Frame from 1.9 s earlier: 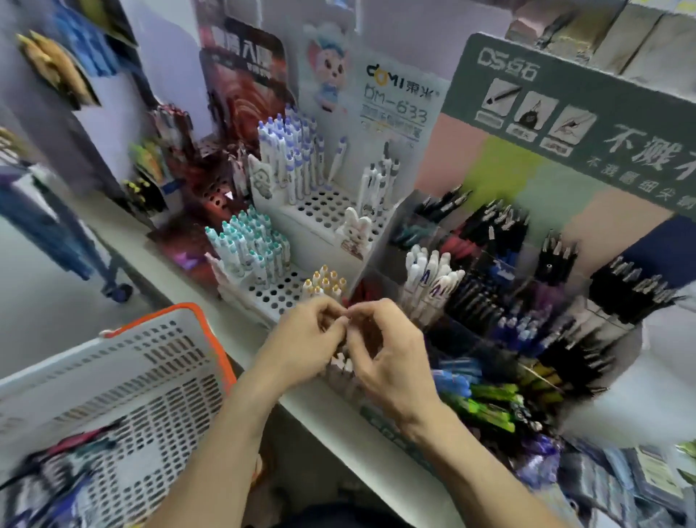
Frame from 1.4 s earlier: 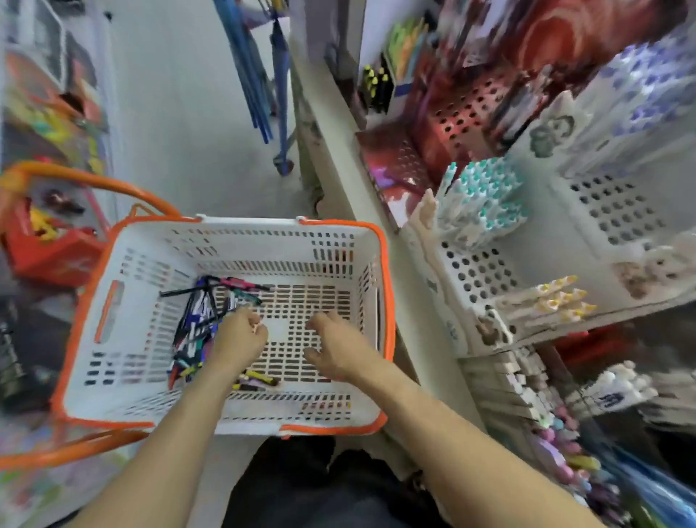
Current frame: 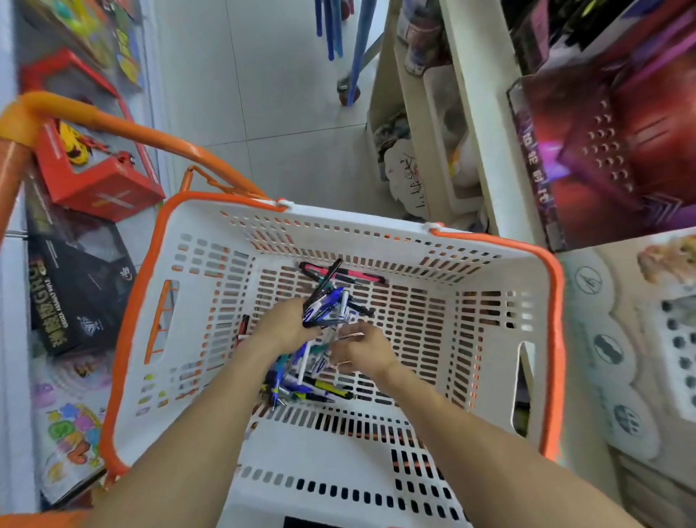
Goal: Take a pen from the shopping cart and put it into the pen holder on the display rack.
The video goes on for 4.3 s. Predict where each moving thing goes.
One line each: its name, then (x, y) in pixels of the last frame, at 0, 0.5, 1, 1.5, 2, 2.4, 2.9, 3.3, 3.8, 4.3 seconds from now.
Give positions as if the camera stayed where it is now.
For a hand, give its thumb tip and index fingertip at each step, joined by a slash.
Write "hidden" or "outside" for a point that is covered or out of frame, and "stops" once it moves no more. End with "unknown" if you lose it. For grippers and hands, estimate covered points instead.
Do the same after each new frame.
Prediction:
bunch of pens: (318, 321) (337, 329) (370, 421) (390, 385) (370, 424) (448, 514) outside outside outside outside
left hand: (320, 330)/(313, 320) (357, 321)/(357, 317) (400, 415)/(394, 410) (396, 410)/(397, 400) (388, 425)/(384, 402) (471, 464)/(446, 484) outside outside outside outside
right hand: (332, 354)/(341, 340) (360, 296)/(353, 303) (360, 366)/(357, 336) (375, 377)/(385, 308) (363, 392)/(370, 344) (459, 435)/(443, 390) outside outside unknown

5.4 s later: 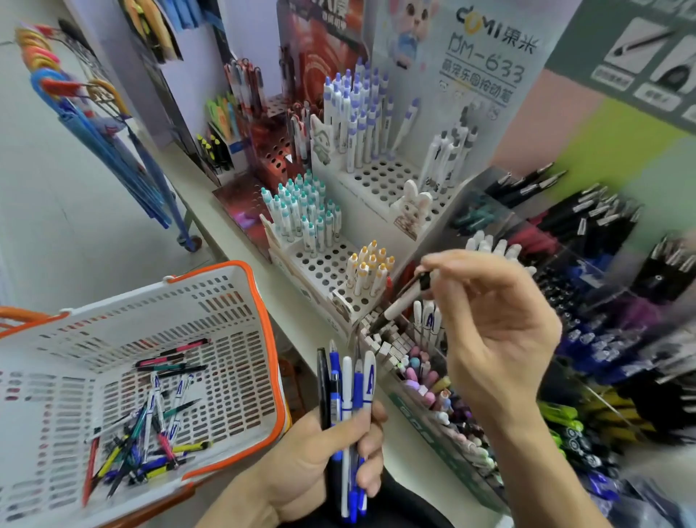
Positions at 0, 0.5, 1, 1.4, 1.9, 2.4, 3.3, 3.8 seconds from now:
bunch of pens: (347, 427) (330, 391) (360, 427) (360, 435) (361, 435) (358, 418) (347, 430) (353, 432)
black and white pen: (400, 303) (350, 387) hidden hidden hidden hidden hidden hidden
left hand: (380, 415)/(389, 416) (368, 388)/(371, 388) (398, 421)/(395, 428) (393, 432)/(389, 416) (390, 424)/(386, 423) (386, 423)/(382, 422) (379, 420)/(385, 416) (390, 418)/(392, 423)
right hand: (434, 274)/(438, 268) (353, 452)/(346, 473) (347, 389)/(346, 361) (348, 389)/(348, 366) (348, 389)/(340, 351) (355, 345)/(362, 341) (370, 403)/(372, 403) (354, 378)/(336, 357)

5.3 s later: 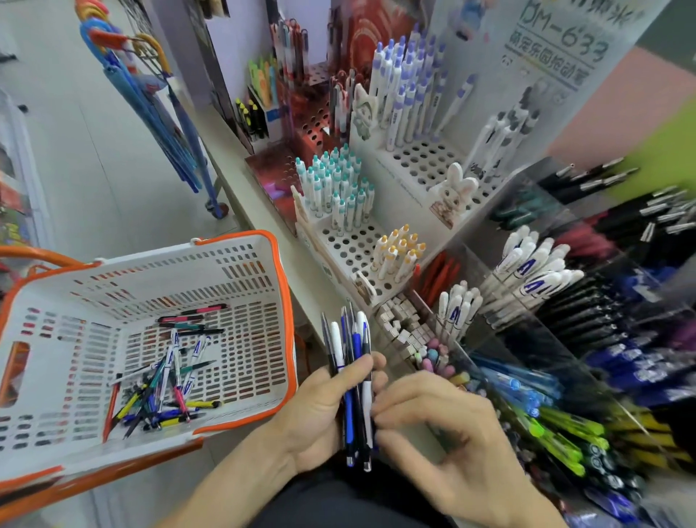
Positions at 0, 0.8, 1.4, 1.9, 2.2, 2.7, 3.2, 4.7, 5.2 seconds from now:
bunch of pens: (350, 386) (383, 410) (375, 402) (379, 397) (408, 396) (468, 391) (466, 384) (577, 452) (587, 444)
black pen: hidden hidden (404, 396) (411, 443) (448, 455) outside hidden hidden hidden
black and white pen: hidden hidden hidden hidden (419, 422) (480, 417) (476, 412) outside hidden
white pen with blue logo: hidden hidden hidden hidden hidden (488, 377) (485, 374) (600, 459) (612, 454)
white pen with blue logo: hidden hidden hidden hidden hidden (461, 362) (458, 355) (577, 418) (581, 405)
left hand: (377, 360)/(391, 365) (419, 407)/(427, 400) (410, 386)/(415, 401) (410, 385)/(413, 378) (447, 385)/(449, 387) (510, 391)/(504, 409) (527, 400)/(500, 391) (666, 462)/(635, 468) (665, 466)/(654, 477)
right hand: (377, 419)/(379, 416) (396, 381)/(406, 358) (424, 361)/(426, 359) (415, 400)/(419, 398) (467, 402)/(469, 406) outside (653, 313)/(656, 315) outside outside

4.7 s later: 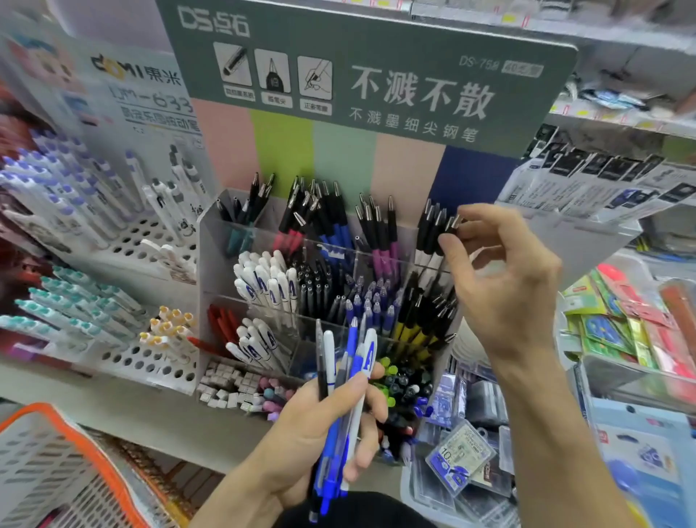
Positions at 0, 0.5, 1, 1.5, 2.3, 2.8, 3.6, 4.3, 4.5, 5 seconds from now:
bunch of pens: (340, 414) (337, 406) (335, 412) (283, 412) (232, 427) (233, 427) (266, 449) (241, 450) (242, 446) (268, 446)
white pen with blue logo: (357, 405) (355, 398) (402, 353) (311, 267) (263, 338) hidden hidden hidden hidden hidden
white pen with blue logo: (329, 386) (320, 379) (330, 385) (267, 391) (220, 422) (222, 422) (270, 344) (263, 353) hidden hidden
clear blue pen: hidden hidden hidden (296, 400) (254, 416) (255, 416) (284, 435) (259, 432) (263, 428) (293, 441)
blue pen with black grip: hidden hidden hidden (285, 428) (245, 438) (246, 439) (262, 464) (245, 466) (247, 465) (268, 475)
clear blue pen: hidden hidden hidden hidden hidden hidden hidden (231, 424) (230, 424) (263, 419)
left hand: (375, 380)/(391, 384) (376, 384)/(392, 386) (374, 381)/(381, 436) (312, 394)/(316, 376) (250, 403)/(261, 382) (254, 405)/(264, 384) (294, 431)/(303, 419) (258, 421)/(270, 398) (257, 415)/(268, 400) (292, 423)/(312, 410)
right hand: (449, 237)/(461, 215) (393, 323)/(397, 309) (426, 314)/(439, 291) (320, 265)/(329, 237) (257, 330)/(261, 318) (267, 343)/(270, 333) (296, 309)/(289, 301) (260, 342)/(261, 333) (264, 345)/(259, 339) (293, 386)/(290, 358)

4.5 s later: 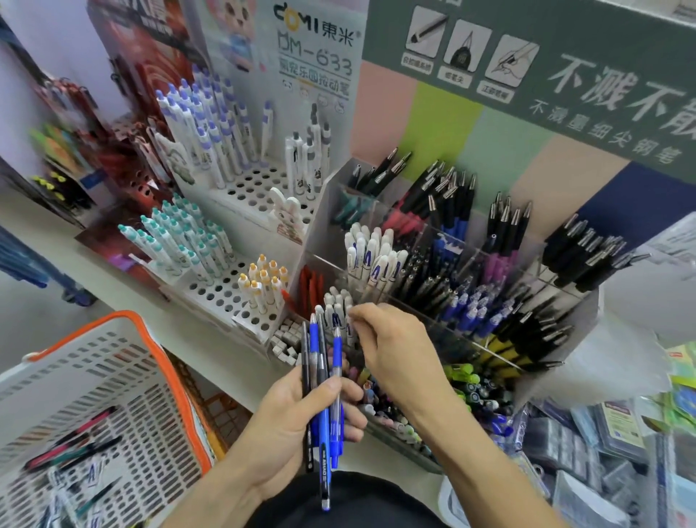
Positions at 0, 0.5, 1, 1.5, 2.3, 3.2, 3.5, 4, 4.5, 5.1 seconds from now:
bunch of pens: (322, 405) (358, 414) (376, 421) (370, 404) (295, 384) (321, 380) (334, 364) (346, 373) (353, 368) (360, 386)
clear blue pen: (337, 394) (374, 416) (532, 320) (519, 314) hidden (313, 249) stops
blue pen with black grip: (324, 425) (354, 440) (379, 442) (376, 425) (308, 396) (380, 349) (403, 329) (536, 193) (444, 241) hidden
clear blue pen: (314, 381) (355, 386) (373, 404) (365, 392) (291, 374) (328, 369) (340, 351) (349, 362) (358, 361) (390, 359)
black pen: hidden hidden hidden hidden hidden hidden hidden (367, 358) (370, 359) (372, 394)
black pen: hidden hidden (363, 413) (356, 401) (281, 388) (305, 384) (326, 368) (328, 379) (332, 380) (348, 387)
left hand: (343, 381)/(349, 370) (398, 400)/(394, 393) (406, 418)/(409, 407) (398, 397)/(400, 386) (309, 357)/(332, 373) (356, 372)/(363, 378) (361, 345)/(374, 366) (358, 352)/(393, 361) (366, 358)/(395, 344) (389, 371)/(411, 385)
right hand: (353, 316)/(347, 310) (386, 364)/(391, 336) (550, 318)/(589, 297) (537, 299)/(567, 282) (333, 215)/(336, 217) (410, 310)/(415, 312) (435, 300)/(443, 288) (568, 177)/(610, 152) (464, 228)/(464, 218) (423, 316)/(426, 305)

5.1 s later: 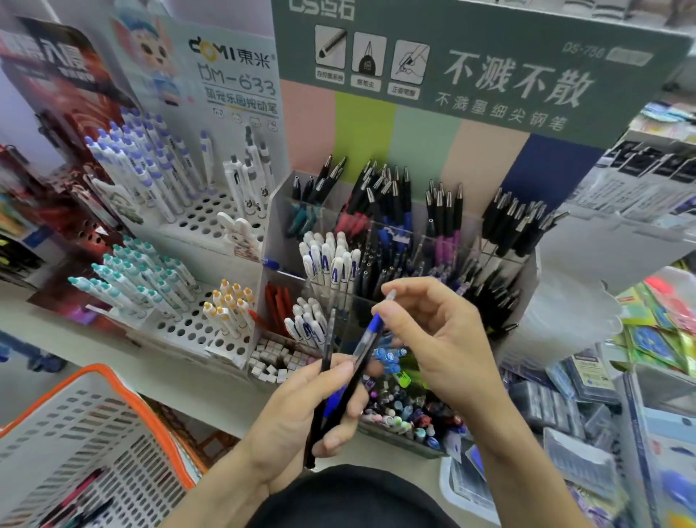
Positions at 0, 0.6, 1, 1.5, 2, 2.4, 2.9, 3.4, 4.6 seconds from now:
bunch of pens: (333, 386) (332, 387) (313, 387) (282, 380) (292, 373) (341, 373) hidden hidden hidden
clear blue pen: (358, 355) (498, 283) (362, 230) (285, 252) (273, 258) stops
black pen: (346, 392) (340, 373) (320, 373) (287, 367) (299, 357) (354, 350) (434, 257) hidden hidden
black pen: (321, 390) (324, 395) (304, 394) (275, 388) (288, 385) (336, 381) (340, 375) (335, 368) hidden
left hand: (357, 366)/(383, 375) (364, 386)/(366, 362) (321, 362)/(345, 358) (293, 369)/(308, 354) (308, 372)/(325, 347) (354, 382)/(374, 358) (350, 378)/(372, 357) (348, 365)/(355, 347) (292, 389)/(298, 381)
right hand: (381, 307)/(382, 296) (543, 265)/(575, 256) (394, 228)/(415, 213) (268, 217)/(275, 210) (304, 280)/(300, 257) (364, 325)/(370, 279) (451, 247)/(483, 213) (392, 272)/(399, 252) (390, 276)/(399, 260)

